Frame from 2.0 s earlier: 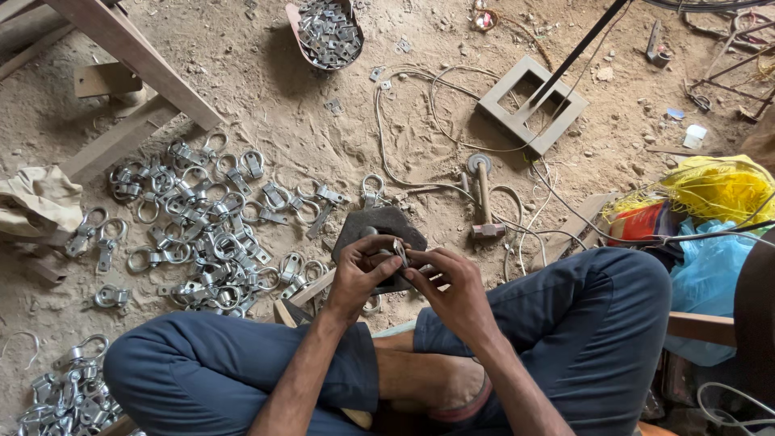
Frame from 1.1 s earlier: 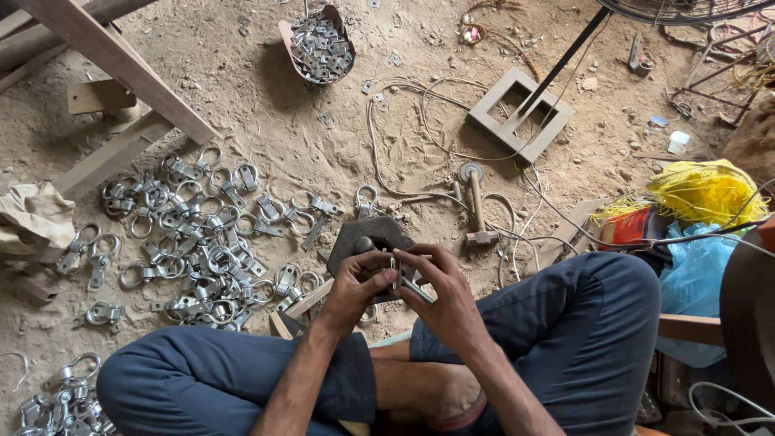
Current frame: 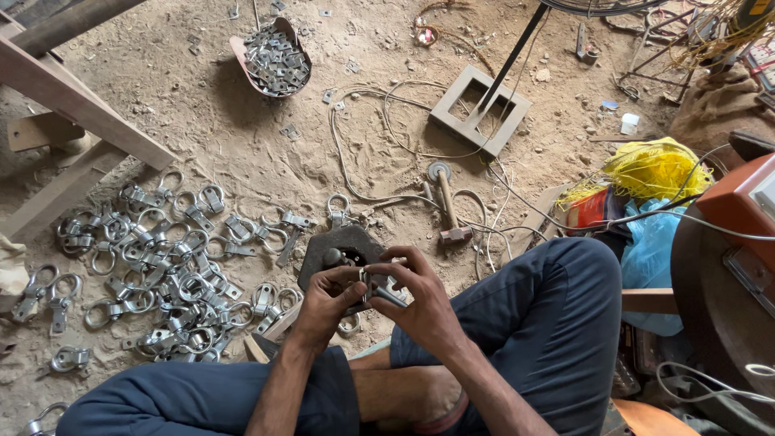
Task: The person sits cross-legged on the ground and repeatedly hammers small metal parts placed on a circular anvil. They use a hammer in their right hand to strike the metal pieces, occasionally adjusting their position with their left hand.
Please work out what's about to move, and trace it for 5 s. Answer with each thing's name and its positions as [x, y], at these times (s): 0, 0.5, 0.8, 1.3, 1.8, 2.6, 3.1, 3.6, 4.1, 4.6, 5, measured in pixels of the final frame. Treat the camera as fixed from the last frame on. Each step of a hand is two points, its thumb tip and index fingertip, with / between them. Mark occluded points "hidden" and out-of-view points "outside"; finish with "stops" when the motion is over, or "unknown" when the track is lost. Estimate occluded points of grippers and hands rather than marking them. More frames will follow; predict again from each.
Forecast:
small shiny metal clip: [363, 276] [328, 255] [281, 265] hidden hidden hidden hidden hidden hidden hidden hidden
bent metal bracket with hole: hidden hidden hidden hidden hidden hidden outside [718, 298] [637, 296] [418, 262] [324, 247]
left hand: [363, 289]/[371, 277] [330, 254]/[336, 240] [261, 258]/[273, 248] [193, 58]/[217, 70] [368, 323]/[334, 239] [336, 322]/[298, 245] [314, 310]/[271, 242] [291, 294]/[247, 244] [344, 265]/[323, 226] [323, 260]/[299, 225] [340, 261]/[332, 254]
right hand: [369, 306]/[370, 270] [364, 305]/[374, 251] [369, 313]/[372, 268] [368, 314]/[370, 274] [373, 309]/[372, 266] [370, 299]/[363, 276] [692, 283]/[707, 261] [742, 298]/[766, 286] [641, 295]/[643, 298] [363, 299]/[358, 289] [358, 358]/[351, 341]

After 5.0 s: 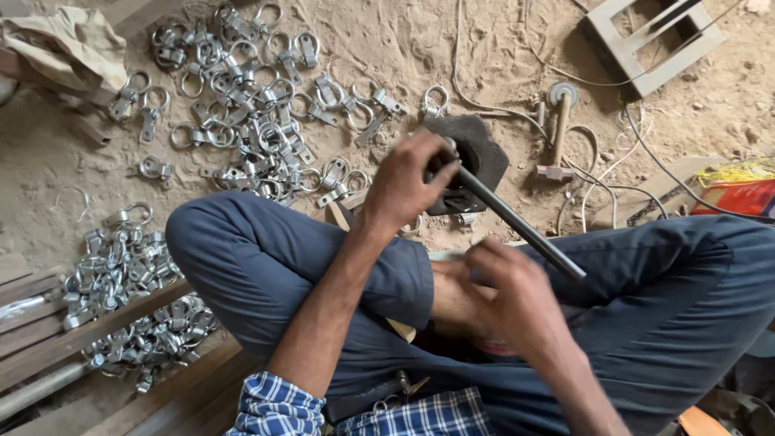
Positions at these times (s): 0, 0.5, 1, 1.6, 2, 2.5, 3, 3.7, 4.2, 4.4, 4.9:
dark steel-handled hammer: [499, 208] [499, 208] [499, 208] [499, 208] [499, 208] [499, 208] [499, 208] [485, 187] [565, 235] [536, 225] [543, 228]
steel chisel: [367, 395] [367, 395] [363, 404] [507, 274] [469, 207] [457, 203] [456, 204] [474, 205] [469, 192] [468, 191] [457, 191]
left hand: [456, 169]/[449, 159] [450, 203]/[453, 191] [448, 192]/[446, 180] [445, 198]/[447, 188] [443, 188]/[442, 179] [442, 177]/[438, 165] [444, 180]/[440, 167] [473, 208]/[482, 188] [474, 204]/[475, 182] [474, 206]/[475, 182] [463, 206]/[462, 182]
right hand: [458, 279]/[456, 259] [397, 409]/[390, 371] [408, 392]/[405, 381] [534, 298]/[522, 270] [512, 207]/[494, 183] [507, 202]/[485, 179] [499, 206]/[476, 186] [499, 220]/[499, 184] [558, 290]/[572, 245] [548, 287]/[558, 241] [553, 291]/[564, 247]

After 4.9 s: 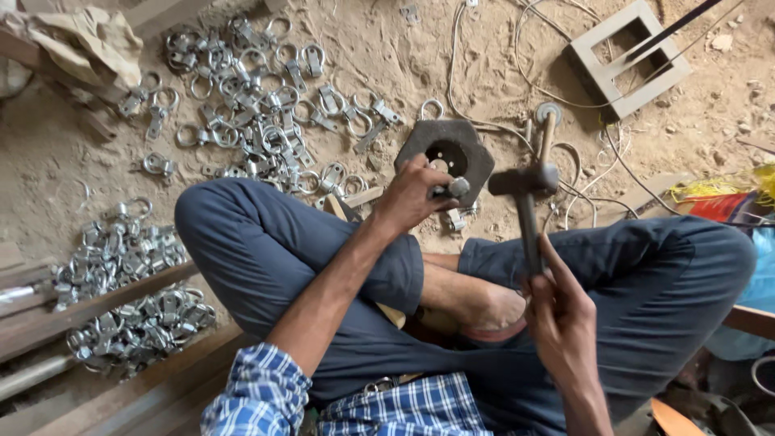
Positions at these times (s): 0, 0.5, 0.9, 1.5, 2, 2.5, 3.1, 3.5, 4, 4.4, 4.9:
dark steel-handled hammer: [529, 230] [549, 241] [544, 242] [546, 241] [544, 239] [542, 239] [541, 240] [559, 249] [526, 240] [502, 233] [499, 230]
steel chisel: [449, 190] [436, 166] [431, 164] [428, 170] [450, 175] [454, 167] [468, 186] [474, 194] [462, 187] [447, 196] [438, 194]
left hand: [455, 206]/[454, 185] [455, 190]/[454, 169] [448, 188]/[442, 170] [447, 190]/[445, 169] [463, 194]/[457, 170] [466, 189]/[458, 165] [473, 200]/[473, 180] [466, 203]/[476, 180] [464, 206]/[467, 183] [460, 201]/[459, 179] [449, 206]/[450, 188]
right hand: [536, 281]/[546, 242] [552, 277]/[565, 241] [546, 276]/[559, 241] [549, 276]/[562, 241] [546, 273]/[559, 239] [546, 274]/[557, 239] [545, 274]/[558, 240] [558, 289]/[575, 252] [528, 285]/[539, 246] [517, 275]/[524, 231] [519, 280]/[522, 242]

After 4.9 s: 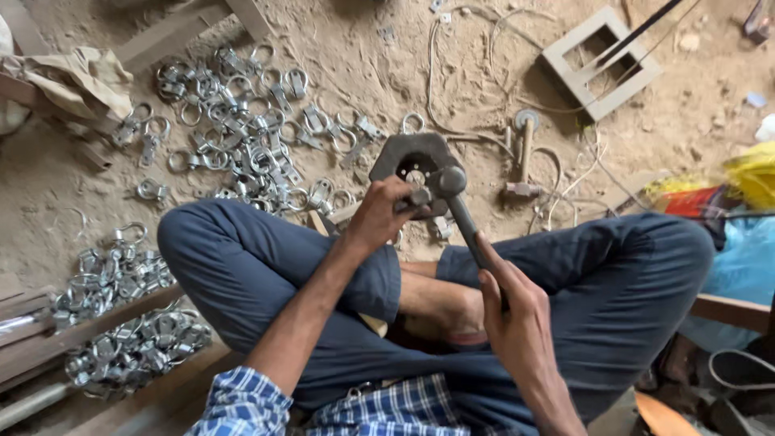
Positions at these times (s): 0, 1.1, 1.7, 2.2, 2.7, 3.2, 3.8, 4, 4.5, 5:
dark steel-handled hammer: [470, 231] [462, 226] [470, 236] [484, 250] [510, 252] [509, 249] [517, 251] [513, 253] [517, 252] [510, 255]
bent metal bracket with hole: [416, 206] [416, 206] [416, 206] [416, 206] [416, 206] [416, 206] [416, 206] [416, 206] [409, 193] [402, 179]
steel chisel: [413, 200] [407, 195] [405, 210] [395, 207] [361, 190] hidden hidden hidden [349, 368] [349, 368]
left hand: [425, 211]/[425, 194] [427, 208]/[421, 191] [423, 222]/[418, 203] [419, 222]/[421, 179] [363, 159]/[370, 189] [473, 168]/[465, 178] [378, 357]/[380, 358] [380, 333]/[387, 321] [420, 226]/[424, 203] [411, 185]/[405, 165]
right hand: [487, 278]/[488, 241] [479, 270]/[489, 230] [485, 288]/[494, 248] [486, 300]/[499, 259] [513, 286]/[526, 252] [513, 282]/[521, 248] [519, 277]/[529, 247] [516, 281]/[524, 249] [518, 279]/[526, 250] [514, 279]/[520, 249]

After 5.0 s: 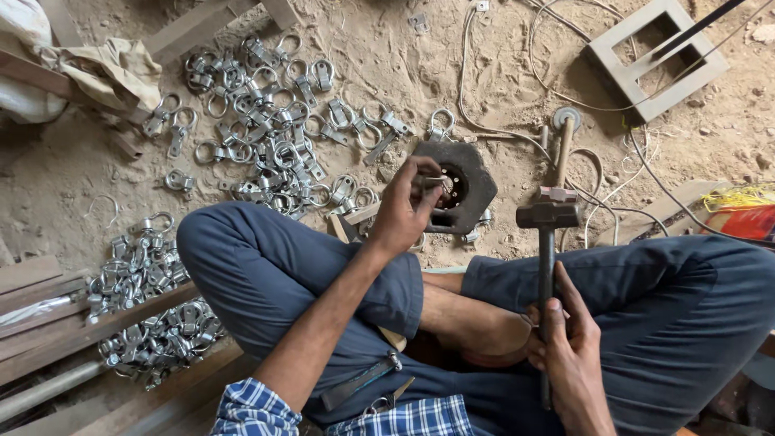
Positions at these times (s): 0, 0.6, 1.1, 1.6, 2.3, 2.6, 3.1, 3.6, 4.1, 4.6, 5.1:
dark steel-handled hammer: [546, 272] [546, 272] [517, 259] [492, 241] [510, 232] [508, 239] [472, 247] [474, 247] [479, 243] [531, 264] [547, 216]
bent metal bracket with hole: [432, 183] [442, 209] [450, 210] [453, 213] [454, 213] [452, 213] [451, 211] [451, 211] [448, 208] [443, 178] [471, 151]
left hand: [442, 190]/[437, 169] [443, 215]/[449, 205] [446, 232]/[445, 206] [442, 238]/[445, 207] [446, 235]/[441, 211] [441, 234]/[444, 208] [442, 233]/[445, 206] [444, 236]/[443, 206] [443, 235]/[444, 208] [456, 176]/[453, 171] [454, 179]/[467, 137]
right hand: [550, 301]/[557, 266] [548, 302]/[559, 267] [520, 303]/[531, 258] [502, 285]/[503, 239] [517, 277]/[526, 232] [516, 280]/[521, 237] [483, 286]/[481, 241] [484, 286]/[483, 241] [491, 283]/[488, 241] [538, 309]/[546, 267] [553, 257]/[563, 213]

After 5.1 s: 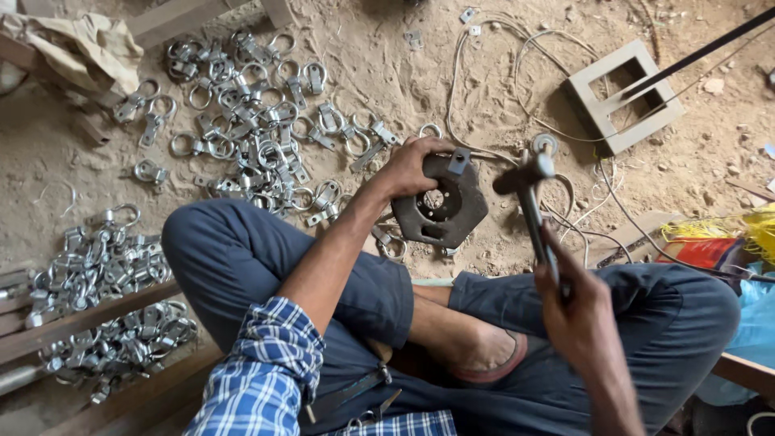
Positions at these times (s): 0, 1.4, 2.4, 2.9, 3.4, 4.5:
dark steel-handled hammer: [536, 230] [549, 138] [562, 140] [503, 190] [498, 190] [523, 249]
bent metal bracket with hole: [458, 163] [466, 162] [460, 171] [459, 168] [461, 167] [422, 135]
left hand: [442, 190]/[456, 150] [446, 189]/[458, 153] [442, 195]/[455, 164] [445, 190]/[456, 156] [446, 185]/[463, 154] [430, 141]/[438, 121]
right hand: [540, 270]/[550, 228] [563, 166]/[549, 121] [566, 174]/[563, 128] [509, 197]/[499, 155] [502, 228]/[508, 185] [518, 274]/[531, 239]

